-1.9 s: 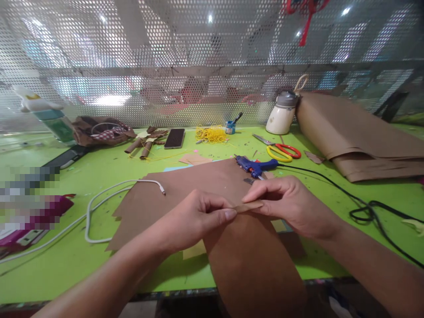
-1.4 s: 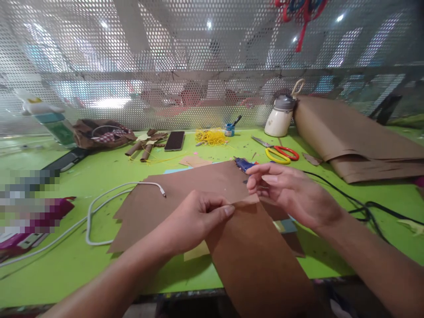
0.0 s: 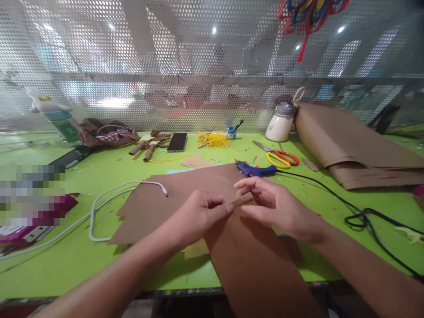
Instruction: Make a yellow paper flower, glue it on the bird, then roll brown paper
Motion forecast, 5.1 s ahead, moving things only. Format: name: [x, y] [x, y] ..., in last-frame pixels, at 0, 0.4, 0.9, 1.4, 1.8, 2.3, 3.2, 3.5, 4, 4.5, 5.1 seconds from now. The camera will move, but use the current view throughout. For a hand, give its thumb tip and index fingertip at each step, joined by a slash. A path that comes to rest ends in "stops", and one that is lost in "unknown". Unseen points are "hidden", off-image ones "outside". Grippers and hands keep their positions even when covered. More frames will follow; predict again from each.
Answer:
long brown paper strip: [255, 261] [263, 256] [257, 247] [257, 254] [250, 257] [250, 259] [250, 263] [250, 261] [257, 272] [254, 267] [245, 268]
left hand: [240, 206]/[227, 225] [235, 195]/[235, 218] [223, 192]/[227, 191] [235, 201]/[232, 188] [231, 204]/[232, 205] [233, 199]/[233, 205] [239, 206]/[230, 223] [238, 208]/[232, 226] [246, 221]/[240, 239] [248, 221]/[238, 234] [235, 204]/[229, 216]
right hand: [244, 207]/[236, 190] [248, 199]/[242, 193] [259, 189]/[253, 181] [252, 200]/[242, 197] [258, 207]/[244, 207] [256, 212]/[240, 213] [253, 201]/[256, 218] [250, 211]/[253, 222] [250, 221]/[266, 235] [245, 222]/[255, 230] [253, 214]/[256, 221]

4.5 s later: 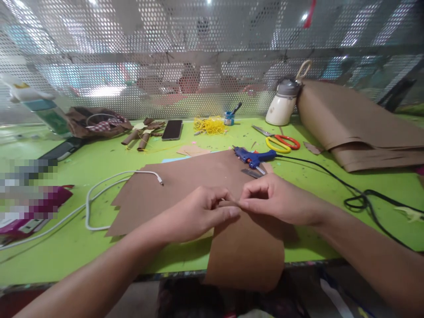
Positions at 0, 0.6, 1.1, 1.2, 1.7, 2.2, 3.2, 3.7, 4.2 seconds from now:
long brown paper strip: [246, 252] [238, 253] [244, 268] [246, 270] [242, 268] [241, 271] [234, 277] [240, 269] [241, 268]
left hand: [241, 207]/[232, 220] [228, 191]/[222, 203] [216, 197]/[207, 209] [216, 198]/[207, 209] [216, 197]/[214, 203] [215, 196]/[215, 196] [215, 200]/[216, 199] [215, 200]/[214, 200] [210, 200]/[210, 197]
right hand: [239, 208]/[249, 215] [247, 200]/[251, 206] [241, 197]/[231, 191] [239, 195]/[232, 194] [234, 199]/[240, 201] [222, 201]/[224, 200] [231, 200]/[229, 202] [244, 198]/[246, 203] [222, 217]/[221, 206]

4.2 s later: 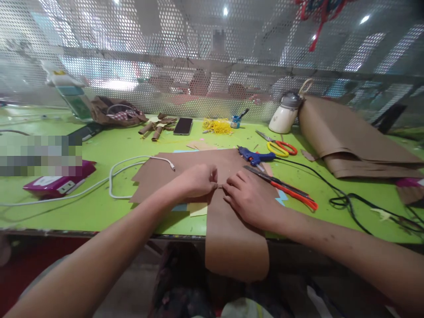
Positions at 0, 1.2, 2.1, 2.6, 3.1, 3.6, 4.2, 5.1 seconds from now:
long brown paper strip: [237, 240] [239, 229] [236, 220] [237, 226] [236, 233] [235, 240] [231, 259] [227, 264]
left hand: [215, 185]/[215, 183] [223, 197]/[227, 198] [225, 197]/[234, 193] [226, 200]/[233, 196] [227, 200]/[235, 197] [228, 200]/[235, 200] [227, 190]/[228, 193] [226, 194]/[234, 193]
right hand: [225, 198]/[224, 191] [251, 202]/[240, 187] [256, 205]/[241, 193] [260, 206]/[242, 194] [257, 204]/[241, 194] [251, 198]/[242, 196] [242, 191]/[242, 195] [247, 187]/[248, 193]

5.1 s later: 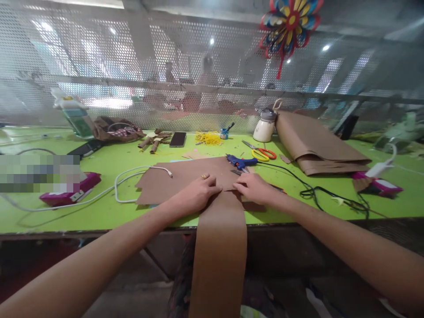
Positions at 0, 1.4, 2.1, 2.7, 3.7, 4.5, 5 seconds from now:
long brown paper strip: [221, 252] [229, 222] [231, 217] [236, 218] [225, 201] [219, 211] [219, 216]
left hand: [217, 193]/[224, 192] [220, 177]/[216, 185] [225, 180]/[219, 190] [220, 180]/[210, 190] [212, 176]/[207, 186] [212, 195]/[214, 199] [217, 177]/[217, 188]
right hand: [235, 186]/[236, 192] [230, 169]/[230, 178] [225, 176]/[227, 183] [229, 172]/[234, 181] [223, 179]/[213, 172] [219, 183]/[218, 187] [218, 195]/[220, 194]

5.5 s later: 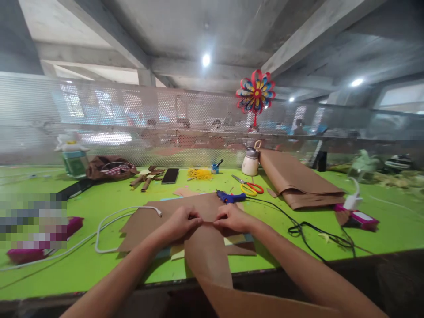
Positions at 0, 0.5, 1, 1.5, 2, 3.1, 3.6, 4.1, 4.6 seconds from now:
long brown paper strip: [212, 274] [228, 290] [223, 287] [217, 284] [222, 281] [228, 299] [223, 296] [222, 278] [226, 265]
left hand: [206, 221]/[199, 228] [203, 229]/[204, 231] [201, 230]/[200, 232] [198, 233]/[197, 236] [198, 237]/[198, 238] [213, 230]/[202, 233] [214, 229]/[203, 236] [213, 220]/[208, 228] [215, 222]/[214, 231]
right hand: [215, 225]/[216, 227] [220, 227]/[220, 229] [219, 227]/[222, 231] [222, 230]/[225, 238] [222, 233]/[227, 240] [225, 237]/[223, 238] [225, 237]/[224, 239] [221, 217]/[225, 229] [219, 222]/[219, 222]

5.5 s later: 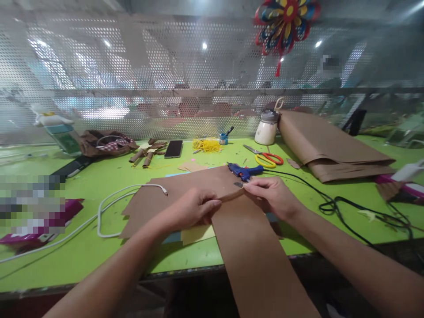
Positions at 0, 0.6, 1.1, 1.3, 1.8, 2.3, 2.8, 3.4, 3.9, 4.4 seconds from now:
long brown paper strip: [255, 256] [260, 261] [288, 309] outside outside [239, 293] [234, 283] [236, 281] [236, 286] [237, 289]
left hand: [223, 203]/[216, 215] [218, 196]/[221, 198] [225, 214]/[234, 205] [230, 221]/[238, 211] [217, 192]/[219, 200] [219, 205]/[222, 204] [218, 205]/[219, 208] [212, 205]/[214, 208] [210, 206]/[209, 209] [210, 209]/[209, 212]
right hand: [246, 189]/[244, 193] [249, 184]/[238, 177] [237, 213]/[224, 210] [246, 228]/[232, 221] [235, 208]/[240, 204] [226, 204]/[227, 203] [234, 204]/[232, 208] [237, 203]/[235, 208] [231, 205]/[235, 206] [241, 205]/[241, 210]

